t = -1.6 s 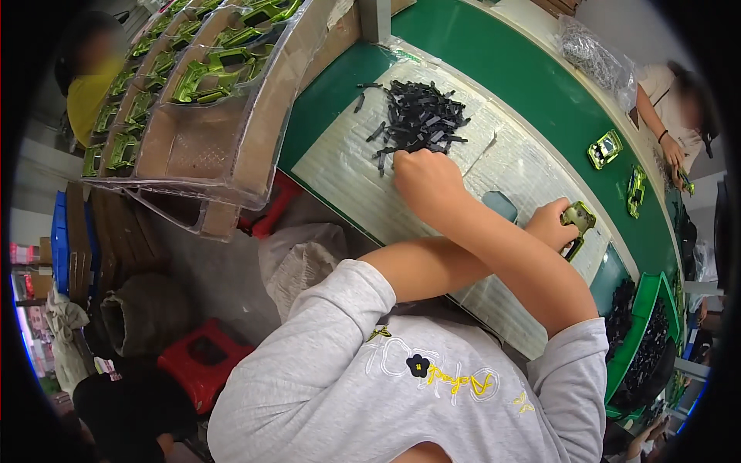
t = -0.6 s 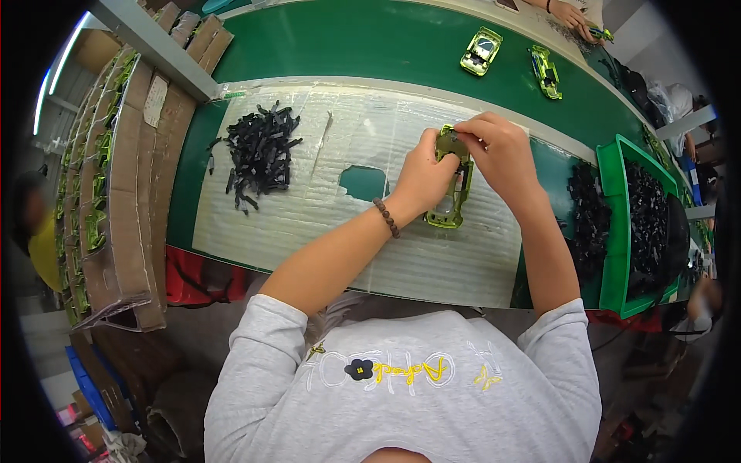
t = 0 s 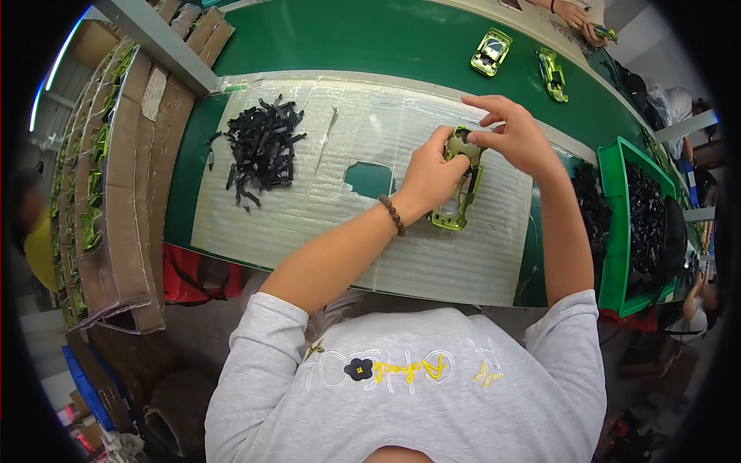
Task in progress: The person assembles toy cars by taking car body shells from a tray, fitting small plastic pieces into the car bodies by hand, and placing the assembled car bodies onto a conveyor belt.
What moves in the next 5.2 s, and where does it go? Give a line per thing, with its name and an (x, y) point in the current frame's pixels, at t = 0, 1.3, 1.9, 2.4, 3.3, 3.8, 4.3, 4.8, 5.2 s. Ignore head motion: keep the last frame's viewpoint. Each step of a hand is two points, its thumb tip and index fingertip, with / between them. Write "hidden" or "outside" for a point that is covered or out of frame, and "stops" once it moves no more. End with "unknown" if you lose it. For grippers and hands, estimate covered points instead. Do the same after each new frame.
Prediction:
metallic green car body shell: (457, 178) (456, 183) (435, 29) (453, 32) stops
metallic green car body shell: hidden hidden hidden (107, 220) (453, 154) (456, 163) (445, 147) (457, 152) (467, 166)
small black plastic piece: hidden hidden hidden hidden hidden (515, 190) (503, 188) (511, 173) (464, 158)
left hand: (464, 157)/(463, 142) (463, 161)/(463, 144) (266, 293)/(219, 269) (93, 264)/(84, 238) (452, 184)/(446, 167) (454, 146)/(442, 130) (454, 140)/(449, 131) (443, 117)/(466, 131) (452, 132)/(469, 142)
right hand: (475, 131)/(467, 110) (472, 145)/(465, 139) (426, 37)/(431, 40) (431, 54)/(428, 60) (550, 230)/(554, 214) (519, 180)/(515, 175) (514, 191)/(504, 177) (519, 187)/(514, 177) (475, 180)/(471, 164)

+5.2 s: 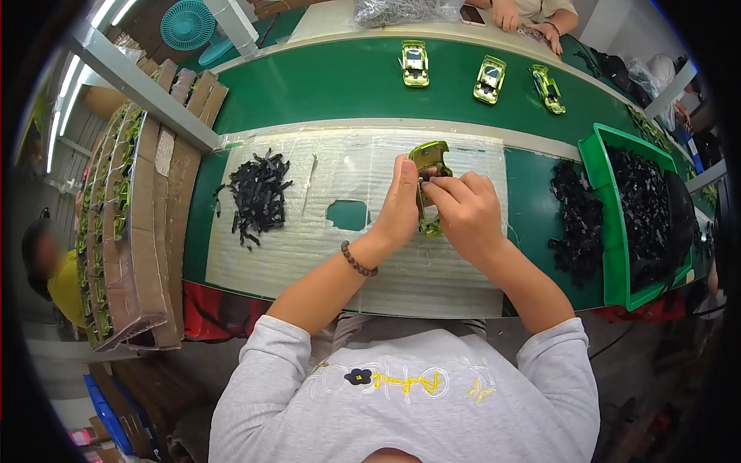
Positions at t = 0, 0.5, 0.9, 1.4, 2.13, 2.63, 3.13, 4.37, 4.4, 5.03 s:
metallic green car body shell: (430, 189) (435, 193) (432, 196) (433, 208) (433, 202) (441, 200) (448, 176) (437, 200) stops
small black plastic piece: (425, 182) (432, 175) (432, 181) (436, 195) hidden hidden hidden hidden hidden hidden
left hand: (406, 160)/(431, 166) (413, 169)/(435, 169) (427, 182)/(428, 167) (425, 188)/(427, 174) (430, 177)/(436, 165) (445, 172)/(443, 165) (449, 170)/(444, 159) (441, 176)/(440, 171) (440, 176)/(440, 171) (443, 182)/(444, 172)
right hand: (440, 200)/(431, 186) (444, 200)/(436, 181) (441, 193)/(442, 188) (439, 193)/(443, 160) (439, 175)/(438, 158) (449, 169)/(452, 151) (261, 240)/(260, 240) (446, 157)/(441, 153) (445, 158)/(440, 154) (445, 162)/(436, 161)

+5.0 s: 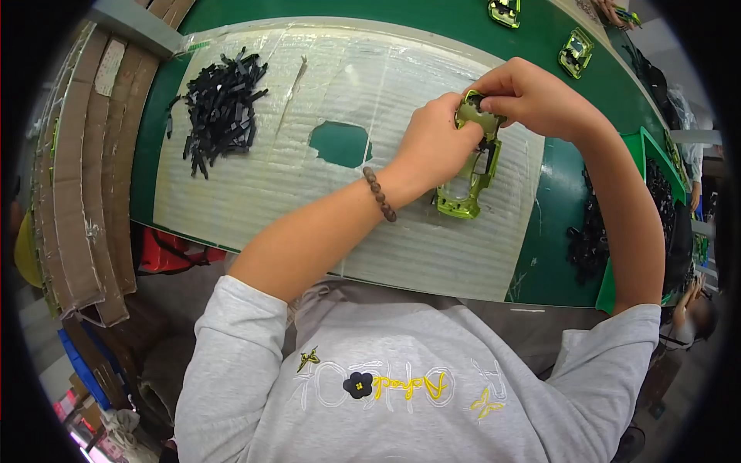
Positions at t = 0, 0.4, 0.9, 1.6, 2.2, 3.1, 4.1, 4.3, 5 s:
metallic green car body shell: (470, 155) outside outside stops
metallic green car body shell: hidden hidden (37, 186) hidden (476, 170) (458, 162) (458, 154) (458, 152) (464, 161)
small black plastic piece: hidden hidden hidden hidden (547, 152) (453, 149) (463, 129) (464, 129) (469, 134)
left hand: (477, 126)/(478, 114) (312, 49)/(283, 2) (55, 280)/(51, 262) unknown
right hand: (488, 104)/(473, 98) (495, 19)/(486, 17) outside (609, 204)/(608, 197) (556, 154)/(557, 152) (468, 175)/(458, 161) (472, 153)/(466, 139) (471, 151)/(469, 137) (478, 128)/(476, 105)

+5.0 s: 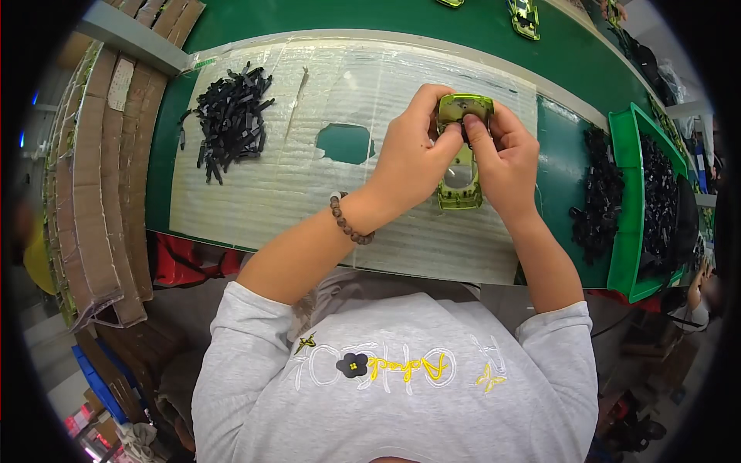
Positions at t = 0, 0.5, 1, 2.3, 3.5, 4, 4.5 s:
metallic green car body shell: (461, 153) (451, 140) (447, 144) (449, 148) outside stops
metallic green car body shell: hidden hidden hidden hidden (45, 137) (89, 113) hidden
thin black plastic strip: hidden hidden (258, 121) (451, 90) hidden hidden hidden
left hand: (455, 129)/(456, 102) (474, 129)/(471, 94) (469, 110)/(454, 78) (458, 121)/(451, 101) (155, 367)/(142, 362) (83, 137)/(80, 107) unknown
right hand: (470, 119)/(466, 99) (278, 141)/(271, 139) (267, 119)/(256, 117) (459, 91)/(457, 91) (407, 7)/(410, 4) (485, 61)/(477, 54) (608, 180)/(605, 169)

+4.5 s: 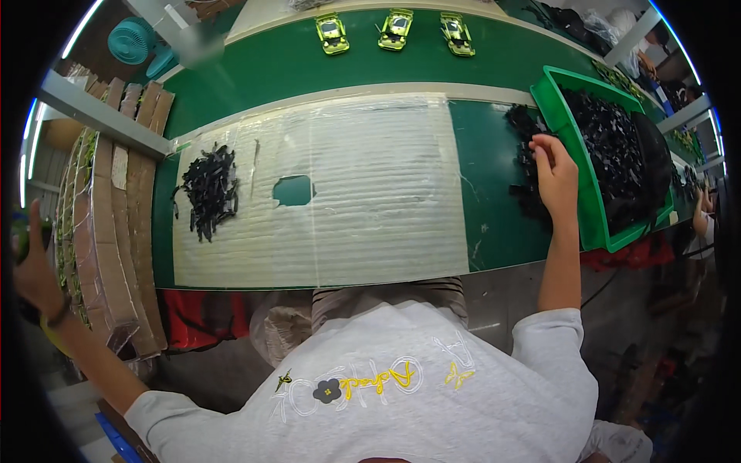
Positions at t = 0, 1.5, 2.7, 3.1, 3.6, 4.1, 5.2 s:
metallic green car body shell: hidden (370, 151) (376, 145) (385, 138) (373, 139) (348, 155) (370, 139)
small black plastic piece: hidden (430, 151) (361, 152) (365, 146) (373, 133) hidden hidden
right hand: (538, 145)/(533, 137) (438, 153)/(432, 141) (365, 146)/(369, 141) (372, 144)/(380, 136) (371, 137)/(383, 124) (360, 146)/(352, 129) (356, 141)/(344, 131)

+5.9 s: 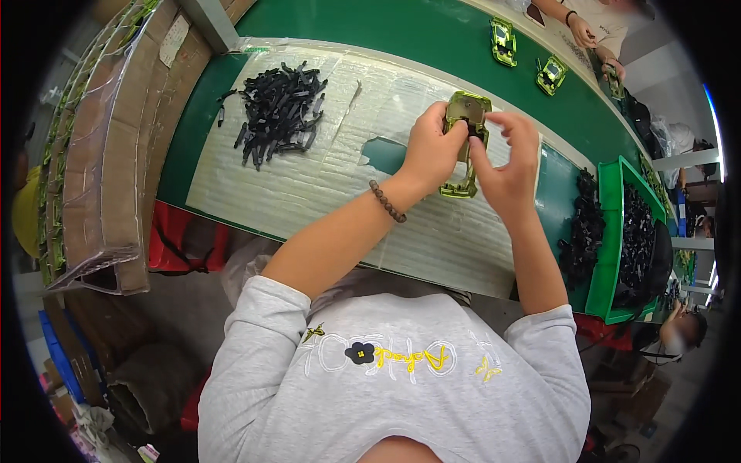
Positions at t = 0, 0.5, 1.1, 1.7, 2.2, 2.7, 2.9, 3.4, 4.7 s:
metallic green car body shell: (464, 145) (469, 149) (461, 142) (455, 165) (453, 147) (455, 153) (455, 154) (458, 156) (459, 159)
thin black plastic strip: hidden hidden hidden (405, 100) (512, 161) (466, 106) (460, 108) (465, 112) (466, 115)
thin black plastic strip: hidden hidden hidden (375, 110) (391, 142) stops
left hand: (463, 120)/(465, 119) (467, 127)/(466, 126) (471, 145)/(464, 128) (450, 109)/(452, 98) (453, 124)/(457, 118) (457, 130)/(461, 125) (457, 131)/(461, 126) (456, 134)/(460, 127) (463, 136)/(463, 134)
right hand: (481, 135)/(488, 112) (475, 119)/(473, 103) (326, 122)/(316, 114) (414, 116)/(391, 100) (507, 171)/(507, 156) (476, 113)/(472, 109) (469, 113)/(468, 109) (471, 112)/(472, 108) (480, 122)/(480, 113)

